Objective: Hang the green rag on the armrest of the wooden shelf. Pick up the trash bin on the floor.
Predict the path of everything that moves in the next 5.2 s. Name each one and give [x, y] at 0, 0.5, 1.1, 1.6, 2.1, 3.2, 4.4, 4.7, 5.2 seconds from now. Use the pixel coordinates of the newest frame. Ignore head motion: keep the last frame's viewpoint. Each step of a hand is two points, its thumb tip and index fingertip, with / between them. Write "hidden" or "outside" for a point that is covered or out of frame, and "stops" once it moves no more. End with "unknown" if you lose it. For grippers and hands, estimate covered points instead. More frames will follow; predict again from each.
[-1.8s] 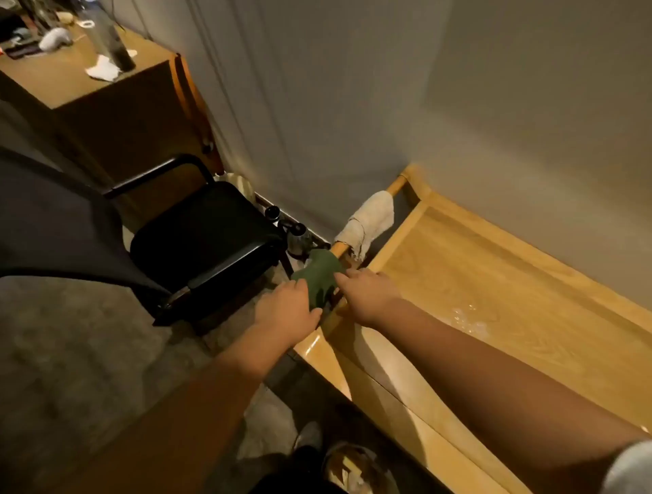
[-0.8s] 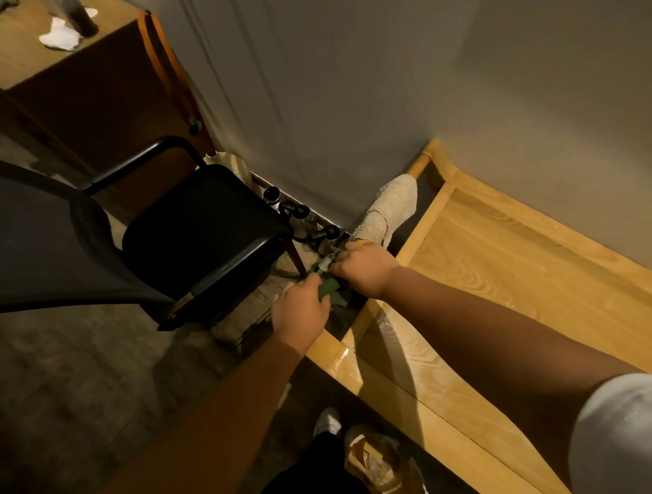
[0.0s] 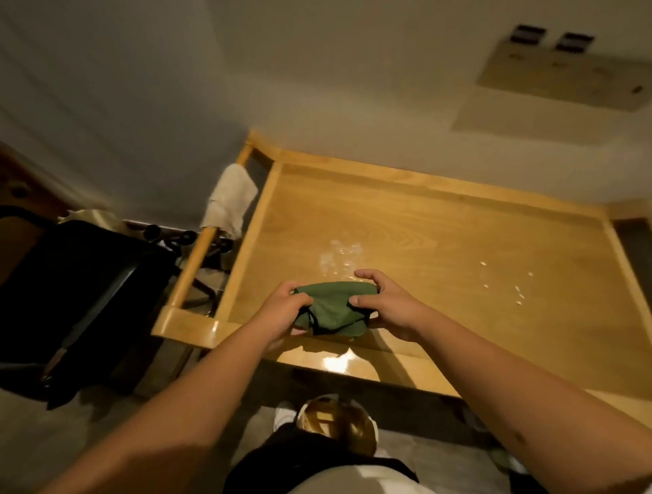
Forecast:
green rag: [335, 307] [425, 350] [432, 362] stops
round beige trash bin: [338, 425] [338, 425] [338, 425] [338, 425] [338, 425] [336, 418] [375, 445] [381, 446] [371, 427]
left hand: [312, 299]/[310, 290] [419, 350]/[404, 321] [425, 382]/[410, 339] [385, 446]/[372, 389] outside/[343, 433] [324, 457]/[325, 460] outside outside [374, 472]/[360, 472]
right hand: [347, 302]/[349, 276] [445, 349]/[455, 332] [442, 387]/[460, 347] [399, 470]/[416, 406] outside/[388, 453] [341, 464]/[342, 467] outside outside [439, 449]/[454, 464]

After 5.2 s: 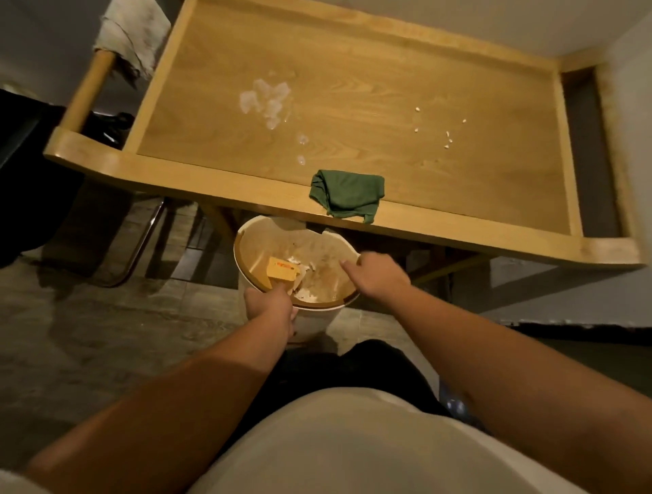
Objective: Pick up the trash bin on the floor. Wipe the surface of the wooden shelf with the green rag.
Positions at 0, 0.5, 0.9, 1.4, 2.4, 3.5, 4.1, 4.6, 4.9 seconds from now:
green rag: [347, 194] [331, 190] [342, 199] [386, 214] [459, 124] [418, 205] [418, 254] [417, 168] [423, 92]
round beige trash bin: [296, 267] [324, 259] [351, 264] [384, 279] [410, 261] [413, 263] [406, 264] [412, 260] [409, 259]
left hand: [282, 281]/[269, 281] [308, 280]/[301, 287] [339, 290]/[334, 296] [369, 308]/[363, 306] [403, 277]/[385, 272] [406, 279]/[389, 274] [405, 276]/[393, 274] [404, 278]/[394, 270] [399, 270]/[391, 266]
right hand: [341, 257]/[356, 273] [349, 235]/[322, 191] [359, 228]/[338, 203] [406, 231]/[385, 213] [470, 151]/[464, 113] [450, 216]/[422, 202] [452, 258]/[430, 255] [449, 166]/[427, 151] [447, 100]/[434, 75]

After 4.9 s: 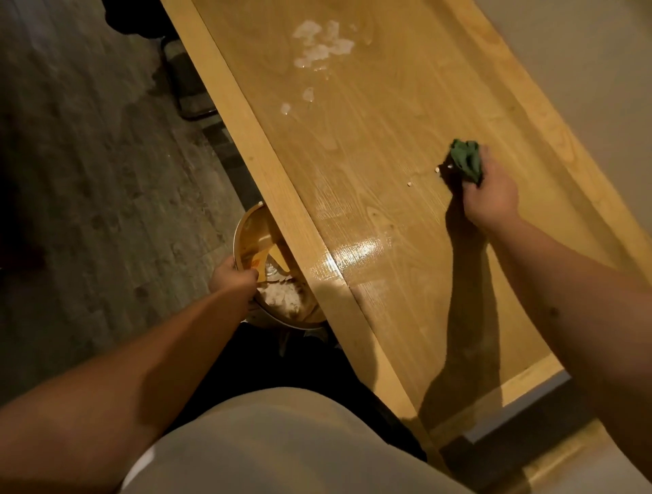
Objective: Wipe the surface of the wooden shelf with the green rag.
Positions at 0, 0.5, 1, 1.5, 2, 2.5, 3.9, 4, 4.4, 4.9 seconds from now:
green rag: [465, 162] [427, 178] [349, 197] [272, 262] [374, 148] [398, 122] [255, 158] [253, 159] [225, 161] [300, 67]
round beige trash bin: [276, 273] [277, 269] [267, 257] [258, 246] [260, 248] [251, 226] [229, 189] [227, 186] [214, 181] [219, 166]
left hand: [257, 270]/[255, 259] [260, 271]/[260, 256] [250, 261]/[250, 250] [246, 259]/[244, 244] [238, 253]/[235, 238] [236, 229]/[232, 217] [201, 188]/[203, 173] [200, 184]/[203, 173] [196, 175]/[195, 166] [190, 160]/[190, 154]
right hand: [469, 185]/[483, 151] [434, 210]/[430, 171] [366, 226]/[349, 191] [282, 289]/[265, 268] [389, 166]/[387, 129] [395, 152]/[408, 116] [259, 192]/[258, 149] [258, 193]/[255, 151] [235, 188]/[229, 151] [310, 87]/[313, 52]

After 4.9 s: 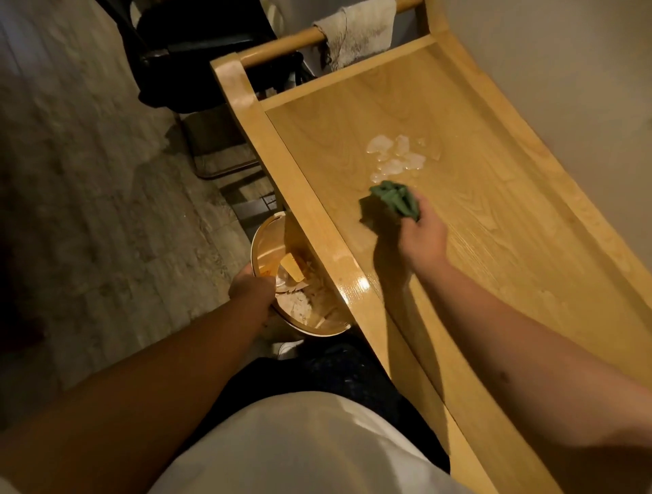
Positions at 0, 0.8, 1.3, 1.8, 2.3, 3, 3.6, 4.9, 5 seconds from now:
green rag: [396, 200] [392, 194] [334, 221] [286, 268] [336, 206] [435, 151] [376, 172] [294, 227] [308, 205]
round beige trash bin: [297, 279] [295, 271] [296, 270] [280, 260] [286, 264] [288, 261] [290, 262] [280, 261] [281, 259]
left hand: [271, 277]/[266, 266] [282, 263]/[273, 255] [271, 270]/[265, 256] [266, 271]/[256, 261] [264, 271]/[256, 255] [279, 259]/[264, 252] [278, 259]/[262, 251] [259, 259]/[242, 250] [257, 259]/[243, 251]
right hand: [409, 220]/[410, 187] [398, 220]/[396, 188] [343, 249]/[335, 216] [296, 280]/[282, 263] [338, 215]/[333, 190] [418, 175]/[435, 146] [376, 199]/[376, 169] [315, 236]/[293, 211] [329, 215]/[312, 188]

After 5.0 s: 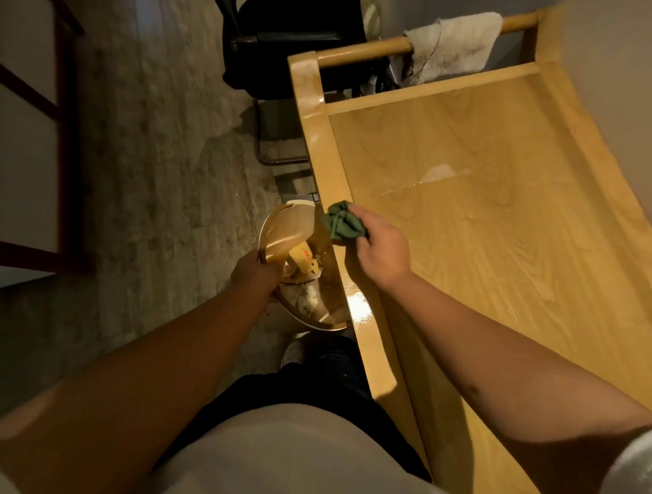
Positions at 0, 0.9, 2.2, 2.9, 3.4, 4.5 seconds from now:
green rag: [343, 222] [445, 160] [326, 244] [309, 238] [404, 139] [282, 227]
round beige trash bin: [305, 268] [314, 276] [312, 278] [301, 266] [284, 230] [277, 255]
left hand: [280, 262]/[270, 250] [302, 266]/[297, 262] [303, 265]/[289, 256] [281, 262]/[272, 251] [264, 224]/[249, 221] [241, 255]/[236, 238]
right hand: [362, 238]/[352, 206] [435, 186]/[450, 155] [332, 273]/[320, 237] [320, 243]/[310, 226] [400, 159]/[419, 129] [289, 236]/[287, 219]

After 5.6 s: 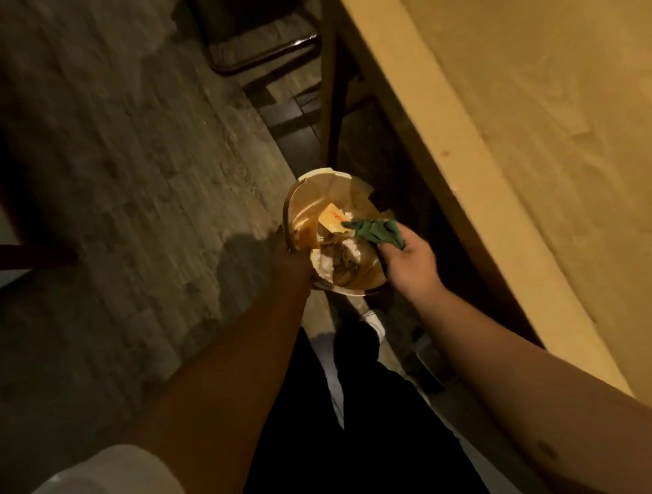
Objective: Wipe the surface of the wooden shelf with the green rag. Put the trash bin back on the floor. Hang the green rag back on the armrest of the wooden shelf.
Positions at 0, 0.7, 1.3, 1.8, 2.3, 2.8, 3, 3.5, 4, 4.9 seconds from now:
green rag: [376, 232] [330, 232] [257, 188] [208, 193] [246, 52] outside outside outside outside outside
round beige trash bin: [334, 233] [301, 245] [308, 244] stops
left hand: [316, 239]/[305, 233] [283, 265]/[279, 258] [229, 152]/[260, 182] [193, 129]/[219, 151] [262, 8]/outside outside outside outside outside outside
right hand: [378, 242]/[371, 224] [330, 231]/[324, 227] [263, 179]/[249, 174] [192, 152]/[168, 124] [246, 52]/[270, 9] outside outside unknown

